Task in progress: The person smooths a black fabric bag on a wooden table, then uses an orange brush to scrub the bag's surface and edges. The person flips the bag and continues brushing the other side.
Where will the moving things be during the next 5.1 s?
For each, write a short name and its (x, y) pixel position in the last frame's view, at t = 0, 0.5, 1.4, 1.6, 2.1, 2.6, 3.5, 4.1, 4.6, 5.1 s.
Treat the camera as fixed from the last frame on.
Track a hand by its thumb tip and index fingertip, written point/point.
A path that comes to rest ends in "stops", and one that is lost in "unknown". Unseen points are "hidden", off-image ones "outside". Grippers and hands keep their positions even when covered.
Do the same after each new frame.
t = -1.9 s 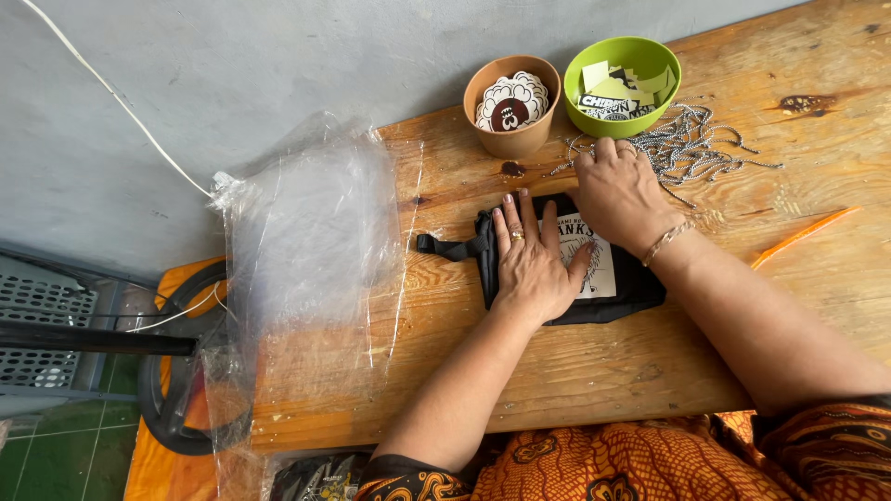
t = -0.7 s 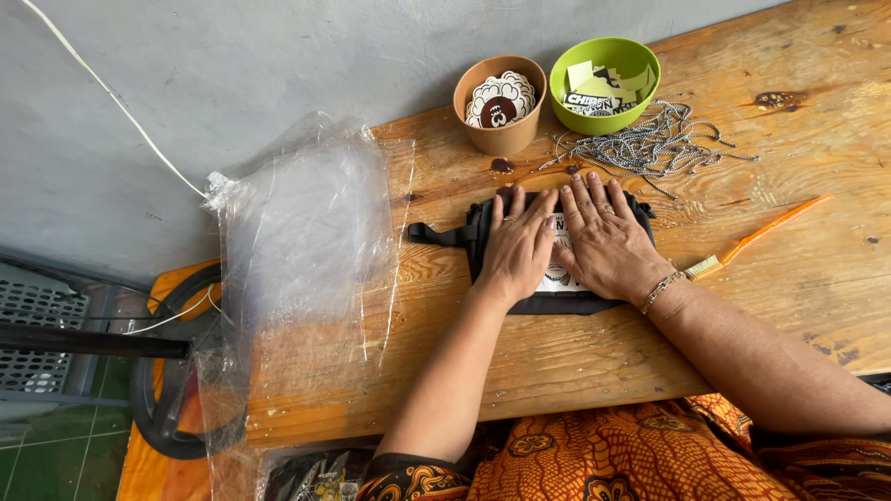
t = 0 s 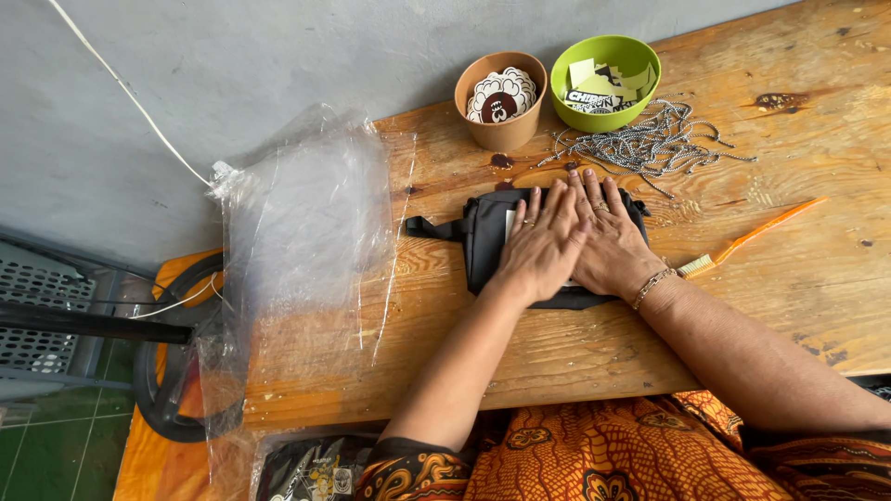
black fabric bag with white printed patch: (555, 248) (555, 248) (555, 248) (555, 248) (555, 248) (558, 246) (562, 250) (563, 251) (575, 258) (595, 255)
left hand: (590, 222)/(572, 191) (552, 214)/(514, 194) (552, 223)/(540, 194) (557, 235)/(545, 198) (555, 227)/(544, 194) (556, 230)/(543, 188) (589, 237)/(559, 191) (547, 204)/(530, 175) (527, 210)/(511, 202) (519, 195)/(527, 196)
right hand: (557, 254)/(560, 195) (545, 244)/(562, 188) (565, 222)/(582, 175) (513, 256)/(535, 208) (545, 222)/(570, 181) (591, 195)/(592, 178) (589, 183)/(601, 179) (577, 205)/(582, 187) (593, 205)/(590, 193) (573, 202)/(570, 195)

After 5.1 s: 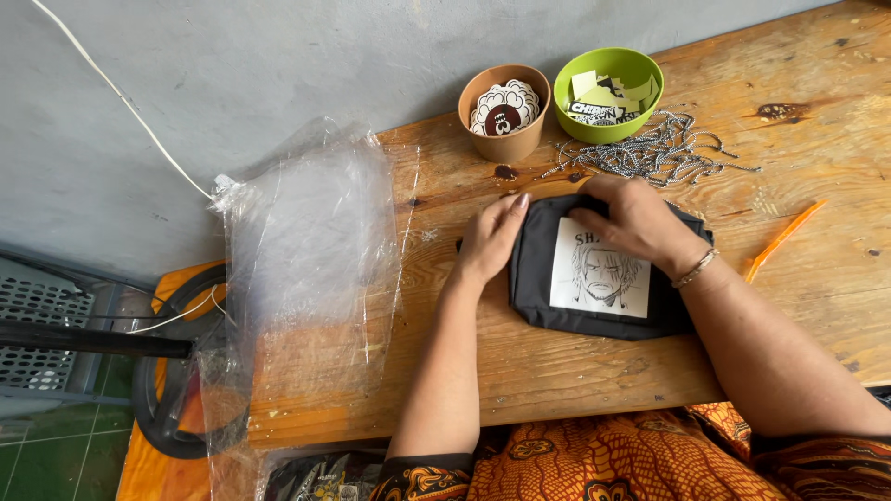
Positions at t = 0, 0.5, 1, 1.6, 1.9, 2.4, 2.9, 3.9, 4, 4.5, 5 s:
black fabric bag with white printed patch: (603, 267) (616, 265) (618, 270) (602, 262) (599, 262) (599, 272) (600, 282) (602, 283) (599, 275) (586, 275) (566, 274)
left hand: (524, 207)/(531, 207) (530, 227)/(532, 220) (530, 238)/(535, 237) (522, 219)/(532, 196) (532, 218)/(539, 202) (540, 224)/(538, 223) (563, 232)/(557, 225) (565, 232)/(557, 223) (556, 228)/(547, 220) (543, 227)/(523, 226) (507, 227)/(490, 198)
right hand: (580, 214)/(576, 206) (599, 201)/(596, 208) (589, 217)/(591, 220) (575, 201)/(583, 208) (572, 201)/(578, 207) (572, 210)/(586, 208) (571, 245)/(562, 223) (570, 260)/(579, 233) (571, 238)/(585, 223) (560, 235)/(563, 211) (535, 245)/(539, 213)

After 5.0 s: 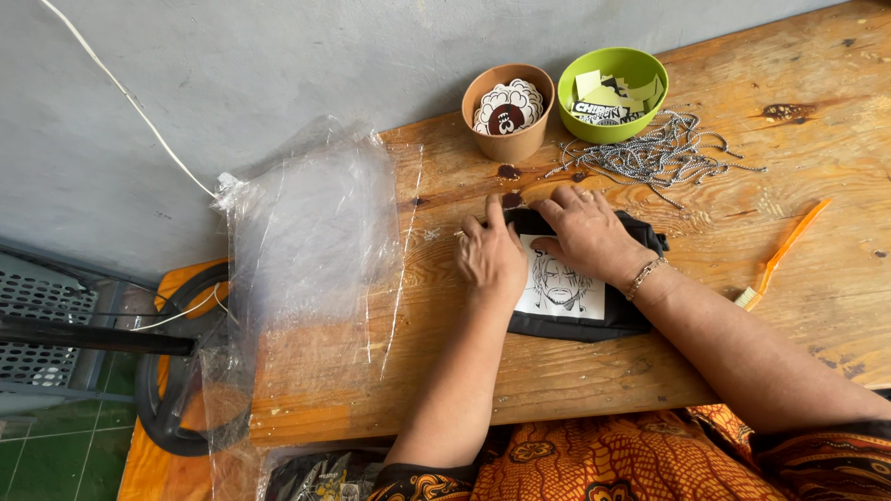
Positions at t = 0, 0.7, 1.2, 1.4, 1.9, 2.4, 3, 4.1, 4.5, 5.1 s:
left hand: (509, 227)/(492, 198) (563, 248)/(537, 213) (557, 246)/(537, 209) (557, 239)/(537, 206) (561, 244)/(537, 214) (555, 247)/(534, 209) stops
right hand: (537, 245)/(542, 213) (559, 283)/(576, 229) (537, 277)/(549, 229) (576, 242)/(602, 198) (578, 205)/(587, 197) (549, 257)/(566, 212) (563, 259)/(592, 205) (538, 265)/(573, 210) (537, 261)/(569, 210) (532, 271)/(560, 215)

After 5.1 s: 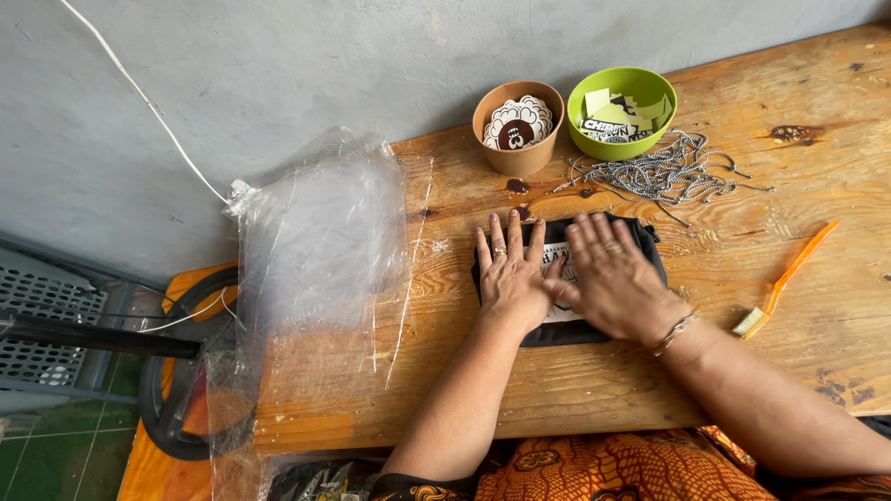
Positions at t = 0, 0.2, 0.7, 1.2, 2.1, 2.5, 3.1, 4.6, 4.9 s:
left hand: (563, 259)/(538, 221) (565, 260)/(540, 219) (565, 259)/(540, 220) (567, 255)/(540, 219) (596, 281)/(531, 213) (595, 279)/(528, 215) stops
right hand: (538, 284)/(567, 229) (551, 265)/(592, 208) (558, 259)/(602, 206) (562, 252)/(608, 206) (556, 236)/(563, 221) (542, 233)/(551, 226) (538, 239)/(547, 226) (587, 226)/(604, 220) (587, 229)/(596, 206)

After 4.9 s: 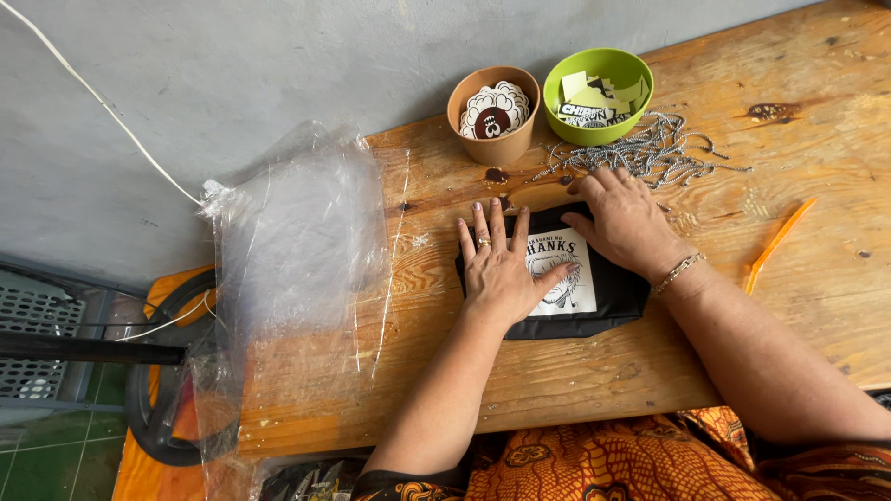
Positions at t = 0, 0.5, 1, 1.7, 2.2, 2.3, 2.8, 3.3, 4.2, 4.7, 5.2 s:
left hand: (576, 264)/(524, 209) (572, 264)/(524, 205) (573, 262)/(524, 208) (572, 231)/(556, 216) (580, 233)/(568, 230) (579, 233)/(566, 224) (581, 225)/(565, 224) (566, 217)/(560, 212) (537, 234)/(534, 199) (535, 234)/(531, 206) (547, 245)/(539, 202)
right hand: (568, 219)/(576, 195) (560, 221)/(580, 200) (561, 227)/(565, 216) (581, 184)/(576, 179) (592, 193)/(584, 209) (596, 199)/(592, 212) (572, 203)/(576, 210) (580, 231)/(571, 225) (580, 213)/(572, 214) (552, 213)/(568, 220) (555, 209)/(566, 175)

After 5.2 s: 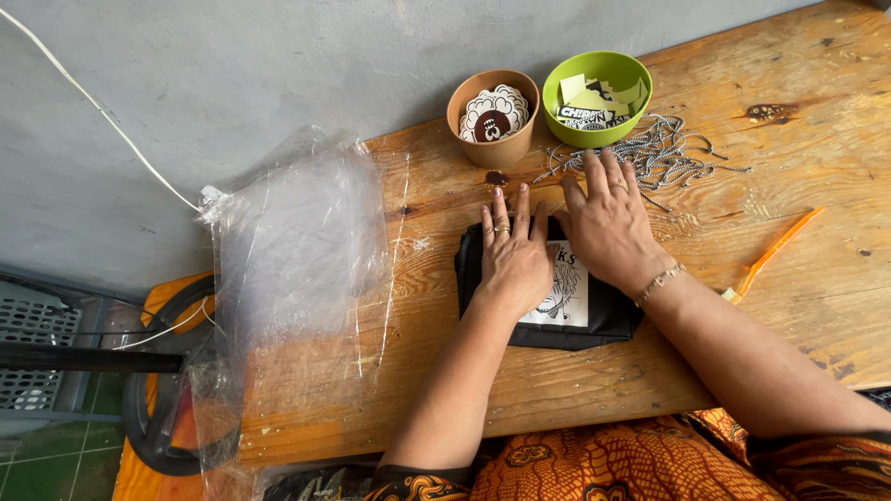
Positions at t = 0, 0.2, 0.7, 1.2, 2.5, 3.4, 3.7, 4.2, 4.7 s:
black fabric bag with white printed patch: (551, 283) (552, 281) (547, 275) (547, 275) (548, 268) stops
orange toothbrush: (764, 257) (764, 257) (764, 257) (764, 257) (764, 257) (661, 223) (661, 222) (686, 191) (530, 243)
left hand: (549, 248)/(540, 205) (558, 273)/(554, 217) (546, 261)/(524, 221) (544, 258)/(527, 218) (527, 243)/(502, 213) (513, 246)/(482, 216) (519, 245)/(484, 216) (479, 228)/(471, 207) (455, 242)/(432, 207)
right hand: (556, 212)/(567, 178) (513, 279)/(549, 220) (545, 282)/(597, 222) (560, 276)/(606, 208) (599, 248)/(624, 208) (682, 250)/(649, 240) (688, 243)/(643, 216) (671, 211)/(664, 196) (529, 250)/(522, 245)

